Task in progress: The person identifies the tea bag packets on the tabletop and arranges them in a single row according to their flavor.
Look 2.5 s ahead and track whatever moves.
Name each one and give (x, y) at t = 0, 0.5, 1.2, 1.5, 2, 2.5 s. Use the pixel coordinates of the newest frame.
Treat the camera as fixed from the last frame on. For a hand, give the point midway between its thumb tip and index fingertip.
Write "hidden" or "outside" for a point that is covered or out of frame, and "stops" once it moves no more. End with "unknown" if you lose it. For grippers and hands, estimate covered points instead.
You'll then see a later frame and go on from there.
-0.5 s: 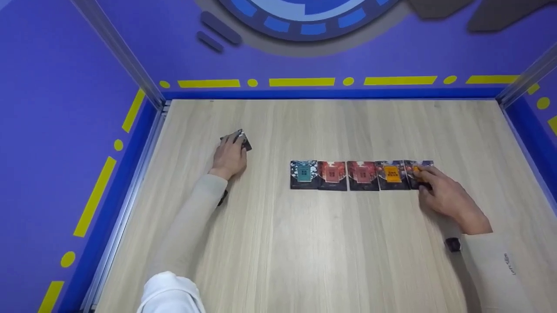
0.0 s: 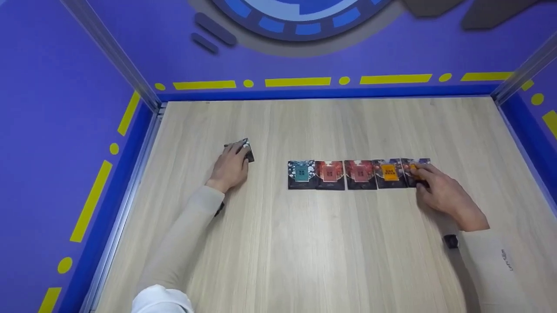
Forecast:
dark tea bag packet with teal and white pattern: (239, 152) (248, 158) (263, 165) (267, 167) (273, 170) (275, 174)
left hand: (252, 156) (260, 162) (275, 170) (279, 172) (285, 176) (287, 179)

